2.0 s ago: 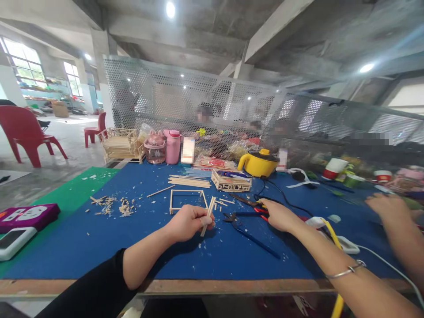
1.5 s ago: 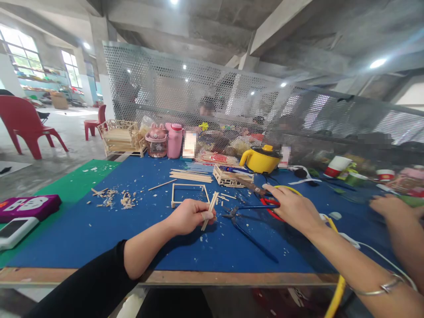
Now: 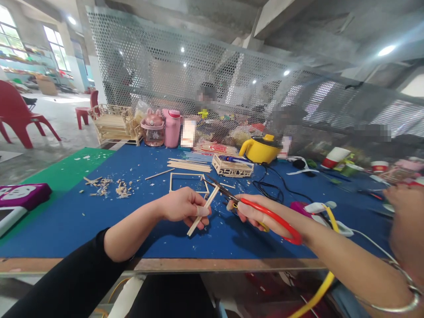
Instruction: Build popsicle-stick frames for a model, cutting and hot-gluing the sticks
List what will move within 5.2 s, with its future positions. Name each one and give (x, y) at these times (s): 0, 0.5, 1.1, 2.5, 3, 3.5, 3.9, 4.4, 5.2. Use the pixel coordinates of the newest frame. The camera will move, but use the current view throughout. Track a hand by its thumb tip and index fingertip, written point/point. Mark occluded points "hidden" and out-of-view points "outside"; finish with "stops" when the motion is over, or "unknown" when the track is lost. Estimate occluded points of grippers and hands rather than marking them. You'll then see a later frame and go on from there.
scissors with red and yellow handles: (252, 210) (253, 211) (251, 213) (249, 197) (248, 181) stops
thin wooden stick: (203, 210) (203, 211) (204, 212) (201, 202) (200, 183) (190, 184) stops
thin wooden stick: (204, 212) (205, 212) (206, 213) (201, 203) (199, 186) (189, 190) stops
left hand: (216, 215)/(209, 217) (218, 215)/(210, 218) (219, 217)/(210, 220) (210, 199)/(208, 203) (193, 186)/(196, 187) (179, 171)/(182, 172) (180, 188)/(177, 185) (179, 185)/(176, 188) (179, 181)/(177, 184)
right hand: (233, 205)/(240, 216) (234, 209)/(243, 218) (233, 208)/(234, 217) (249, 199)/(247, 191) (209, 181)/(206, 187) (207, 184)/(207, 190) (207, 184)/(208, 191) (224, 188)/(220, 179) (219, 184)/(212, 182)

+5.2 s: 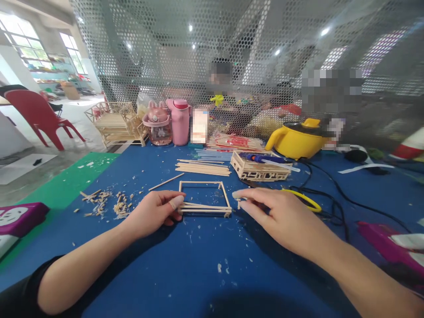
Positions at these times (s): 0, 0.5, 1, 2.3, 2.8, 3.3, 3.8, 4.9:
thin wooden stick: (204, 206) (202, 203) (202, 203) (237, 242) stops
thin wooden stick: (205, 210) (203, 208) (203, 208) (202, 207) (202, 208) (204, 205) (208, 193) (205, 204)
rectangular wooden stick frame: (204, 198) (204, 198) (204, 198) (204, 198) (204, 198) (204, 191) stops
left hand: (187, 198)/(186, 197) (175, 190)/(177, 189) (170, 189)/(175, 185) (181, 209)/(185, 203) (181, 208)/(186, 207) (182, 203)/(186, 202) (182, 189)/(184, 192) (187, 203)/(186, 207)
right hand: (245, 204)/(234, 198) (220, 189)/(211, 193) (198, 202)/(191, 204) (228, 207)/(219, 207) (226, 210)/(218, 206) (227, 207)/(220, 204) (236, 192)/(226, 190) (230, 208)/(222, 205)

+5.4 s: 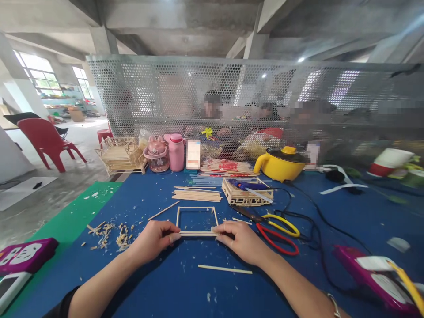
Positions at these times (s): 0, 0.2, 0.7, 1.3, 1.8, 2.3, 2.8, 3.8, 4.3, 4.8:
thin wooden stick: (197, 233) (197, 235) (195, 233) (195, 234) (195, 234) (196, 235) (197, 232) (196, 235) (197, 234) (206, 234)
blue hot glue gun: (248, 185) (248, 185) (248, 185) (248, 185) (248, 185) (248, 185) (248, 185) (248, 185) (249, 180) (255, 173)
left hand: (180, 235)/(180, 238) (179, 235)/(180, 237) (177, 236)/(180, 233) (177, 239)/(176, 240) (177, 238)/(177, 239) (178, 237)/(176, 240) (177, 236)/(177, 237) (179, 241)/(178, 229) (175, 218)/(175, 212) (202, 232)/(198, 237)
right hand: (217, 237)/(210, 233) (217, 237)/(210, 233) (216, 236)/(210, 233) (215, 236)/(210, 232) (216, 235)/(210, 232) (218, 239)/(210, 233) (216, 237)/(210, 232) (262, 190)/(252, 173) (243, 189)/(242, 177) (247, 180)/(249, 177)

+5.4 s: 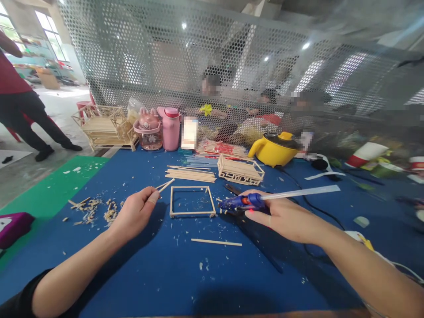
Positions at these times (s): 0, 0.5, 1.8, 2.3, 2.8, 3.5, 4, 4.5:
thin wooden stick: (161, 187) (158, 187) (154, 184) (152, 182) (155, 183) (158, 181) (164, 186) (178, 197)
blue hot glue gun: (246, 203) (239, 200) (216, 191) (196, 195) (196, 195) (202, 195) (261, 160) (246, 164)
left hand: (160, 190)/(159, 200) (157, 189)/(157, 201) (154, 188)/(157, 191) (152, 186)/(156, 188) (153, 187)/(158, 189) (154, 188)/(159, 189) (159, 192)/(167, 187) (164, 200)/(171, 193)
right hand: (247, 210)/(240, 201) (241, 207)/(239, 203) (217, 199)/(213, 193) (195, 201)/(193, 198) (194, 202)/(192, 199) (201, 199)/(198, 197) (258, 166)/(258, 158) (250, 162)/(245, 154)

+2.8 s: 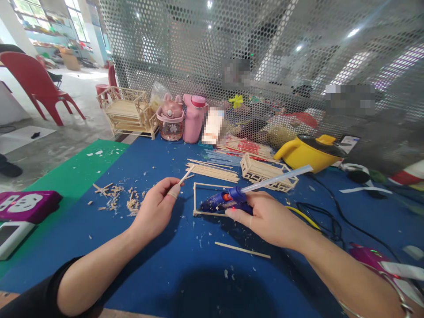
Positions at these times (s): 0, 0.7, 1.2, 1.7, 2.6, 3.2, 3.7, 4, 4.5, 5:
thin wooden stick: (183, 179) (185, 178) (193, 184) (206, 198) (224, 208) (218, 213) stops
blue hot glue gun: (228, 200) (234, 199) (303, 166) (279, 168) (283, 169) stops
left hand: (181, 184)/(183, 186) (181, 185)/(184, 186) (187, 191)/(193, 184) (191, 200)/(198, 192) (198, 193)/(197, 181) (198, 198)/(197, 209) (198, 201)/(198, 208) (202, 204)/(199, 210) stops
right hand: (226, 208)/(221, 202) (235, 206)/(228, 201) (298, 173)/(297, 164) (285, 167)/(277, 157) (252, 213)/(247, 216) (245, 214)/(243, 219) (244, 214)/(243, 221) (244, 214)/(243, 219) (248, 218)/(241, 212) (245, 216)/(235, 214)

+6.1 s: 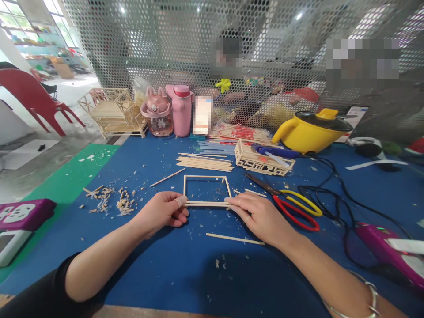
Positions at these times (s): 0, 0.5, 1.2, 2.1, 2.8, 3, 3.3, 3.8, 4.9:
thin wooden stick: (207, 203) (205, 202) (205, 202) (216, 213) (211, 203) (212, 204) (213, 203) (209, 203) (209, 203)
rectangular wooden stick frame: (207, 191) (207, 191) (205, 191) (215, 199) (209, 191) stops
blue hot glue gun: (273, 151) (273, 151) (273, 151) (273, 151) (273, 151) (273, 151) (273, 151) (273, 151) (285, 133)
left hand: (190, 196)/(188, 204) (186, 192)/(185, 199) (187, 202)/(190, 201) (186, 208)/(194, 193) (185, 212)/(201, 209) (186, 212)/(200, 209) (185, 212)/(201, 208) (173, 198)/(187, 184) (184, 206)/(184, 192)
right hand: (232, 205)/(223, 204) (245, 198)/(234, 191) (230, 207)/(223, 205) (242, 215)/(239, 217) (232, 205)/(229, 209) (232, 206)/(229, 207) (268, 185)/(263, 186) (310, 166)/(301, 152) (281, 140)/(281, 154)

